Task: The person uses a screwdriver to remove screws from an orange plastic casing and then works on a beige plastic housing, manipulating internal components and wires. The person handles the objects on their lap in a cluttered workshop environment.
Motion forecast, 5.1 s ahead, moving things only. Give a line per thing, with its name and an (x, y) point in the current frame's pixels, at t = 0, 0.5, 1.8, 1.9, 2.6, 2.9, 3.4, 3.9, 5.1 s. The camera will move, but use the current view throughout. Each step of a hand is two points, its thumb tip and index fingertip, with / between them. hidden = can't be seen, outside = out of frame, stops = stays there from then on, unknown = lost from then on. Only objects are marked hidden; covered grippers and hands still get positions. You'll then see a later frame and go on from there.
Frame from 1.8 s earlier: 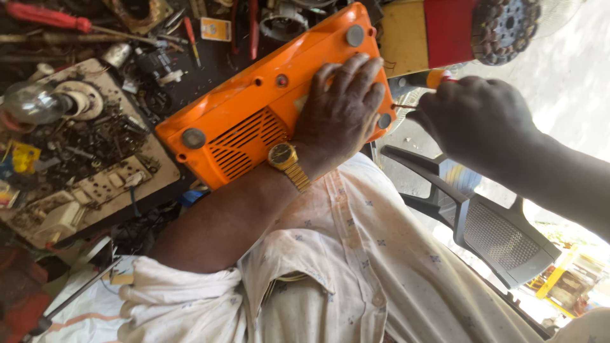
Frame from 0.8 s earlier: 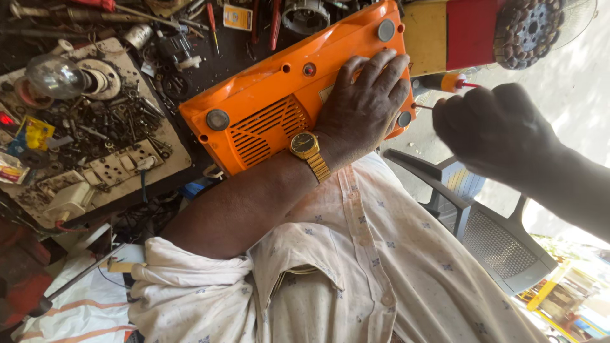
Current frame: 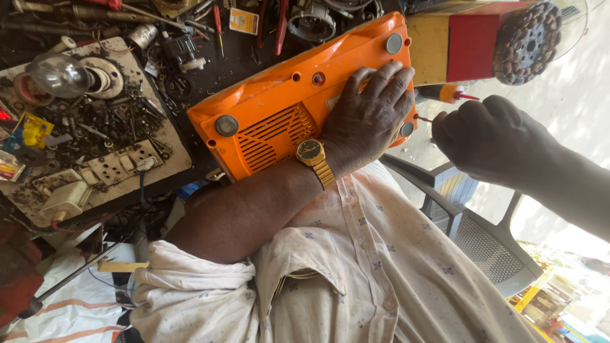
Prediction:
beige mixer grinder with orange base: (305, 99) (307, 98) (312, 98) (314, 101) (324, 116) (369, 131) (316, 105) (316, 67) (505, 101)
green-handled screwdriver: (436, 122) (435, 119) (442, 116) (445, 118) (485, 91) (425, 98) (439, 4) stops
left hand: (397, 113)/(406, 89) (397, 110)/(404, 85) (404, 111)/(409, 85) (404, 117)/(410, 88) (410, 130)/(417, 92) (305, 156)/(291, 131) (229, 168)/(219, 129) (230, 104)/(222, 82) (474, 153)/(476, 60)
right hand: (447, 134)/(451, 130) (441, 139)/(443, 129) (468, 123)/(460, 117) (468, 134)/(454, 119) (495, 107)/(500, 96) (434, 110)/(436, 95) (424, 48)/(427, 29) outside (596, 89)/outside

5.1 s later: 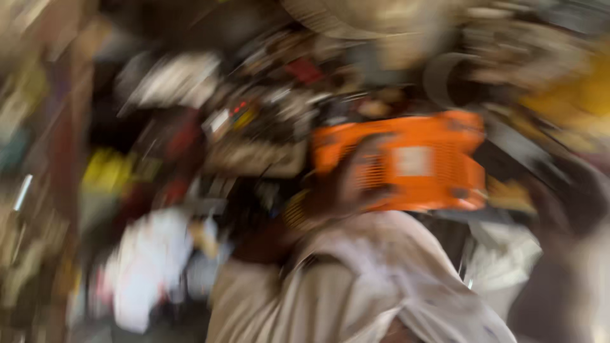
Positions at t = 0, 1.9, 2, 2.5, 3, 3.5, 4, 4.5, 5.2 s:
beige mixer grinder with orange base: (400, 162) (352, 178) (343, 176) (349, 174) (345, 180) (295, 195) (283, 180) (329, 209) (326, 190)
beige power cord with plug: hidden (269, 218) (269, 218) (269, 218) (269, 218) (272, 219) (276, 220) (281, 221) (308, 132)
left hand: (388, 191)/(381, 139) (140, 154)/(125, 154) (164, 160)/(139, 157) (275, 185)/(290, 193) (290, 187)/(307, 194) (280, 186)/(300, 187) (244, 154)/(270, 151) (276, 143)/(305, 139) (285, 114)/(320, 116)
right hand: (509, 184)/(534, 162) (392, 209)/(387, 184) (393, 204)/(392, 178) (404, 165)/(417, 147) (386, 172)/(390, 152) (339, 192)/(330, 134) (365, 195)/(345, 187) (373, 278)/(363, 274) (345, 263)/(332, 256)

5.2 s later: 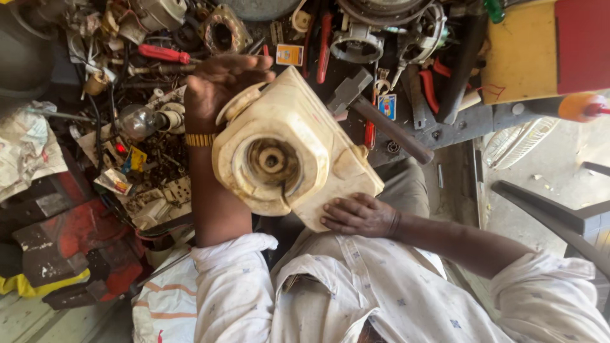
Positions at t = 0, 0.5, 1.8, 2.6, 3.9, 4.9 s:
beige mixer grinder with orange base: (295, 152) (289, 157) (313, 154) (328, 214) (324, 168) (338, 179)
beige power cord with plug: (236, 100) (235, 111) (229, 131) (286, 242) (277, 257) (272, 265)
left hand: (190, 83)/(246, 66) (214, 192)/(221, 133) (265, 156)/(258, 130) (294, 264)/(290, 252) (252, 259)/(236, 248) (207, 206)/(192, 207)
right hand: (340, 220)/(322, 220) (346, 218)/(331, 200) (347, 223)/(340, 211) (338, 281)/(354, 258) (477, 234)/(462, 224) (330, 223)/(329, 210)

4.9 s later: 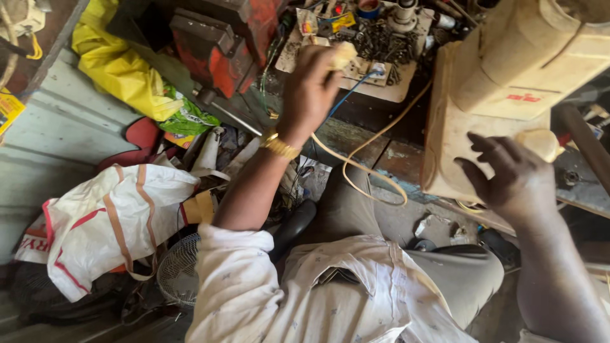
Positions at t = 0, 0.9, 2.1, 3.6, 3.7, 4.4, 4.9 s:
beige mixer grinder with orange base: (505, 105) (511, 106) (513, 100) (557, 74) (566, 68) (544, 51) (543, 51)
beige power cord with plug: (367, 171) (382, 158) (378, 157) (426, 131) stops
left hand: (341, 68)/(337, 47) (339, 63)/(347, 44) (340, 74)/(350, 51) (455, 90)/(452, 26) (523, 87)/outside outside outside
right hand: (459, 163)/(470, 140) (456, 156)/(465, 135) (462, 153)/(474, 133) (599, 126)/(599, 123) (607, 124)/(594, 129) (588, 105)/(564, 119) (584, 107)/(566, 108)

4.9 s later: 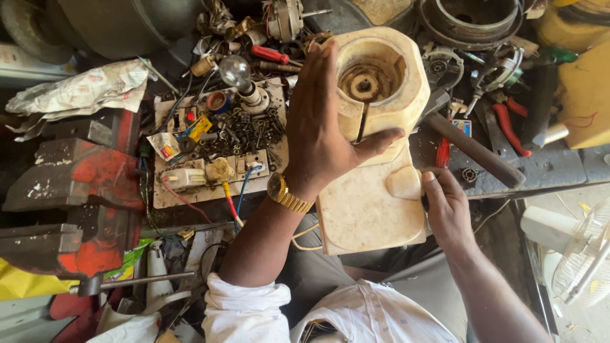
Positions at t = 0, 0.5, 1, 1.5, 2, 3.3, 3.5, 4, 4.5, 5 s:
beige mixer grinder with orange base: (372, 143) (373, 147) (370, 147) (370, 151) (369, 150) (371, 149) (370, 149) (368, 148) (372, 148) (388, 157)
left hand: (400, 137)/(327, 52) (394, 139)/(319, 49) (392, 140)/(317, 50) (390, 144)/(317, 56) (391, 144)/(318, 56) (393, 139)/(317, 66) (392, 138)/(316, 66) (388, 138)/(316, 69) (390, 142)/(322, 68) (397, 144)/(332, 71)
right hand: (429, 176)/(420, 178) (428, 181)/(420, 170) (427, 184)/(425, 168) (427, 187)/(426, 169) (427, 186)/(426, 169) (430, 184)/(427, 171) (428, 185)/(423, 175) (423, 187)/(420, 179) (445, 156)/(454, 153) (459, 77)/(465, 81)

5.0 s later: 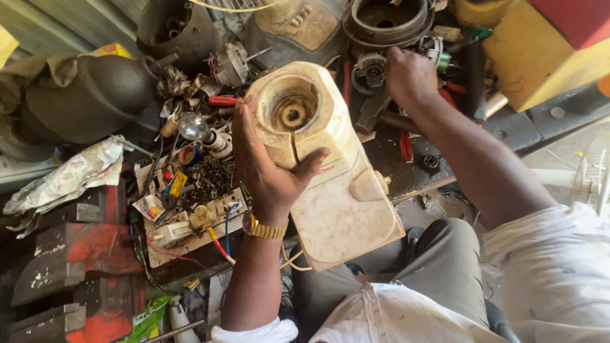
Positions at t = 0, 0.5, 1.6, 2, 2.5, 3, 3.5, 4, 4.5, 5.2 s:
round metal motor bracket: (370, 73) (372, 63) (362, 87) stops
left hand: (327, 153)/(240, 103) (332, 153)/(246, 100) (331, 159)/(241, 106) (333, 163)/(242, 109) stops
right hand: (389, 62)/(396, 64) (390, 53)/(405, 52) (395, 185)/(395, 177) (391, 183)/(387, 178) (390, 174)/(390, 183) (395, 196)/(391, 173) (387, 202)/(386, 179) (387, 202)/(383, 180) (387, 202)/(382, 181) (391, 199)/(380, 180)

